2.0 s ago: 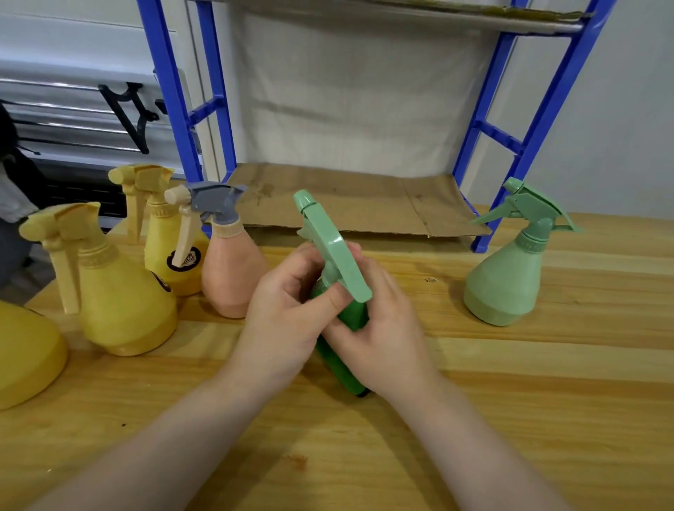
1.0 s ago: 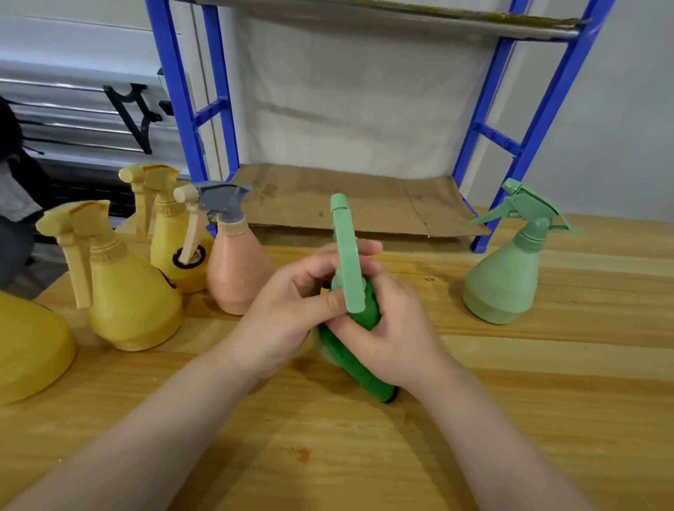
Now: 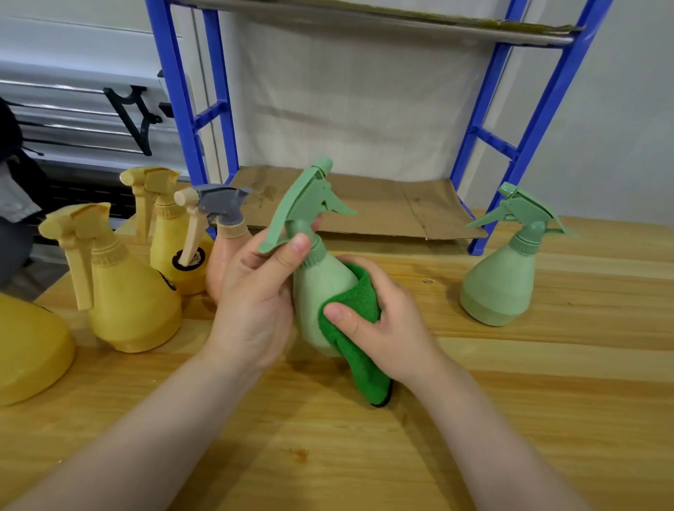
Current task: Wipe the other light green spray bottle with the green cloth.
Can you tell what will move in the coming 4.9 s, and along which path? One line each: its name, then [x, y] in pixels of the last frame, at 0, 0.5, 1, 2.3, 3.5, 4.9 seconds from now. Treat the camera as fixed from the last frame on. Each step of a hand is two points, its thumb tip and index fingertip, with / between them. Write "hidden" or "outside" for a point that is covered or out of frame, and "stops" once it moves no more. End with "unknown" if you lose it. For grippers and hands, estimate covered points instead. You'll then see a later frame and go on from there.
light green spray bottle: [319, 276] [316, 270] [317, 273] [339, 282] [352, 322] [357, 366]
green cloth with black trim: [361, 332] [359, 328] [369, 352] [404, 309] [417, 308] [408, 318]
left hand: [308, 242]/[315, 216] [300, 228]/[294, 202] [300, 238]/[301, 212] [315, 243]/[327, 215] [388, 303]/[395, 291] [376, 310]/[375, 297]
right hand: [323, 303]/[333, 259] [364, 255]/[329, 268] [380, 304]/[368, 325] [416, 237]/[365, 253] [457, 232]/[432, 277] [449, 232]/[418, 312]

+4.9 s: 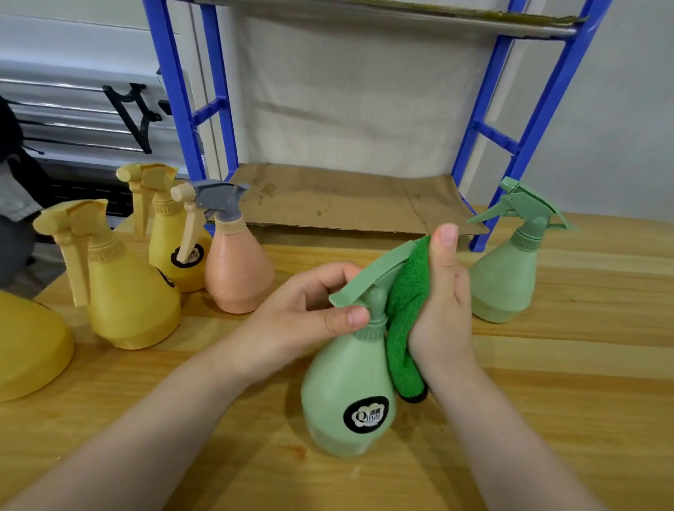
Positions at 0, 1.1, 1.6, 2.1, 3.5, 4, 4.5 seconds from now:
light green spray bottle: [356, 363] [363, 317] [352, 289] [351, 302] [355, 293] [449, 282] [516, 307]
green cloth with black trim: [408, 314] [442, 296] [425, 289] [380, 302] [420, 326] [524, 307] [597, 320]
left hand: [374, 307]/[374, 293] [380, 308]/[373, 266] [383, 302]/[366, 272] [371, 310]/[358, 292] [369, 288]/[367, 246] [370, 295]/[375, 261] [375, 296]/[383, 266]
right hand: [449, 227]/[417, 308] [499, 204]/[432, 241] [482, 210]/[454, 220] [393, 239]/[397, 259] [404, 225]/[390, 266] [500, 220]/[483, 246] [565, 234]/[565, 269]

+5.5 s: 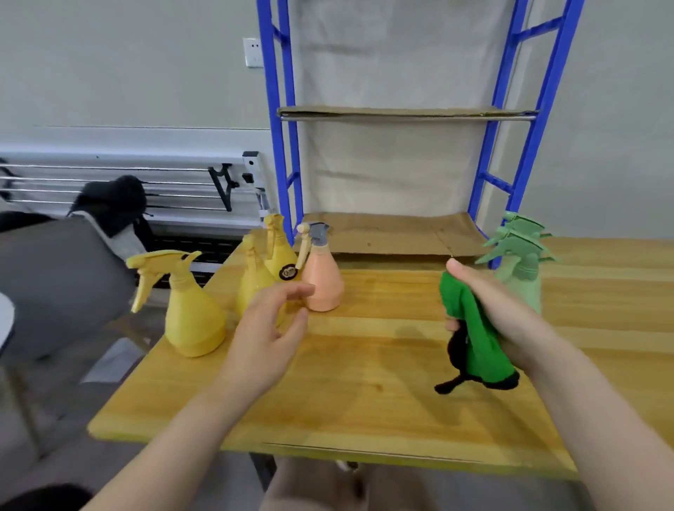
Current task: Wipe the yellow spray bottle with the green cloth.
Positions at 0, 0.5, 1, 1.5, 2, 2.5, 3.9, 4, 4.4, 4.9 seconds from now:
green cloth with black trim: [477, 335] [287, 336] [279, 324] [319, 333] [422, 284] [403, 286] [395, 288] [395, 289] [396, 301] [399, 298]
yellow spray bottle: [190, 308] [190, 308] [192, 305] [201, 321] [362, 296] [373, 283] [367, 276] [366, 273] [356, 258] [377, 290]
left hand: [305, 312]/[316, 289] [164, 321]/[150, 307] [190, 290]/[165, 273] [198, 295]/[182, 275] [372, 278]/[369, 266] [385, 259]/[386, 248] unknown
right hand: [443, 264]/[444, 289] [299, 328]/[278, 296] [290, 308]/[278, 283] [326, 312]/[305, 293] [435, 259]/[431, 249] [407, 264]/[414, 258] [379, 287]/[378, 257] [381, 287]/[378, 258] [382, 297]/[378, 260] [379, 276]/[376, 261]

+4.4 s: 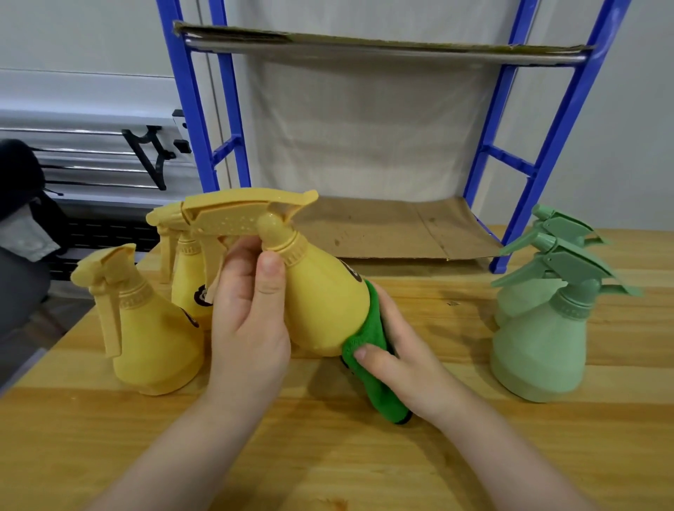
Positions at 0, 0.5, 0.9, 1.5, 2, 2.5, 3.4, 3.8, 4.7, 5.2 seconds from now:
green cloth with black trim: [373, 353] [378, 360] [384, 357] [370, 345] [384, 358] [378, 369] [370, 373] [366, 365] [373, 410] [380, 409]
yellow spray bottle: [311, 279] [343, 330] [362, 317] [342, 300] [326, 296] [336, 319] [358, 316] [339, 307] [344, 352] [375, 324]
left hand: [271, 246]/[287, 230] [360, 292]/[368, 285] [366, 301]/[380, 269] [368, 310]/[362, 277] [309, 263]/[309, 238] [335, 281]/[350, 257] [374, 316]/[375, 286] [312, 263]/[319, 248] [342, 285]/[368, 278] [395, 331]/[395, 285]
right hand: [350, 349]/[346, 281] [344, 324]/[342, 288] [353, 311]/[358, 296] [331, 328]/[342, 278] [355, 333]/[355, 274] [341, 344]/[339, 286] [338, 324]/[358, 307] [324, 358]/[344, 280] [320, 358]/[318, 295] [344, 313]/[353, 312]

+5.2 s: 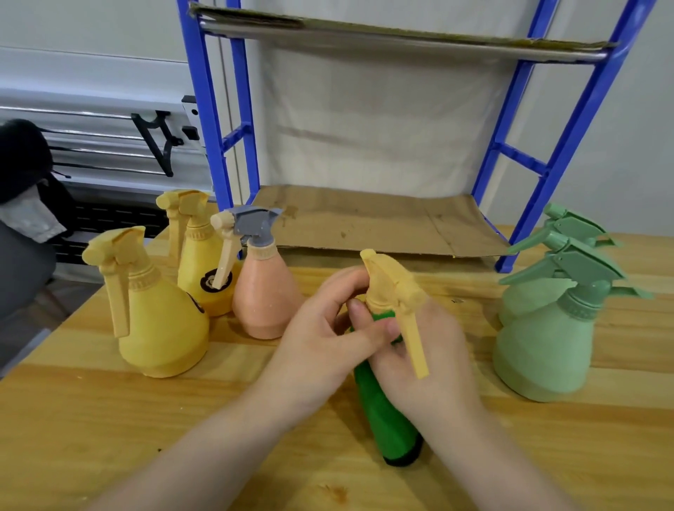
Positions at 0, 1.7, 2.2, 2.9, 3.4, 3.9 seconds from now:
green cloth with black trim: [383, 400] hidden [390, 390] [370, 376] [372, 360] [382, 388]
yellow spray bottle: [381, 316] hidden [394, 299] [354, 295] [330, 279] [348, 298]

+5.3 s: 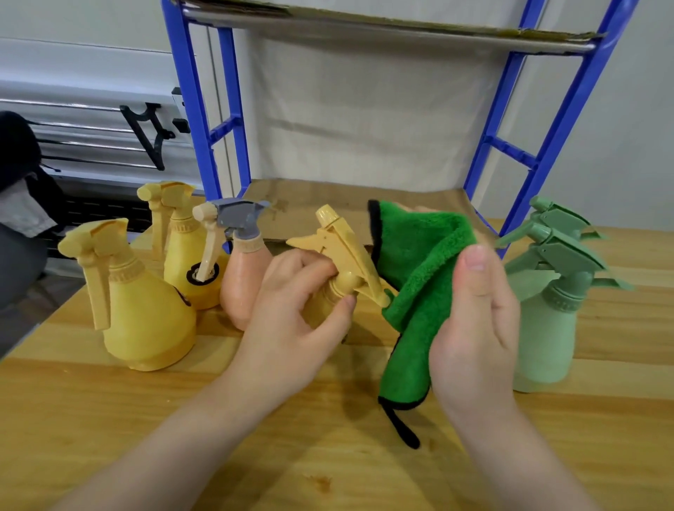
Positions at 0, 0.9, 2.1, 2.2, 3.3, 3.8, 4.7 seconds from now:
green cloth with black trim: [419, 295] [386, 314] [388, 388] [393, 389] [418, 317] [432, 301] [407, 349]
yellow spray bottle: [335, 284] [336, 282] [337, 292] [337, 293] [337, 318] [339, 356] [336, 354]
left hand: [350, 292]/[347, 279] [356, 295]/[349, 276] [352, 290]/[344, 272] [351, 285]/[342, 266] [357, 283]/[337, 253] [347, 281]/[360, 284] [361, 288]/[375, 290]
right hand: [458, 244]/[410, 241] [370, 285]/[366, 262] [380, 260]/[390, 275] [383, 261]/[387, 267] [436, 243]/[440, 228] [469, 224]/[469, 206] [403, 250]/[405, 252]

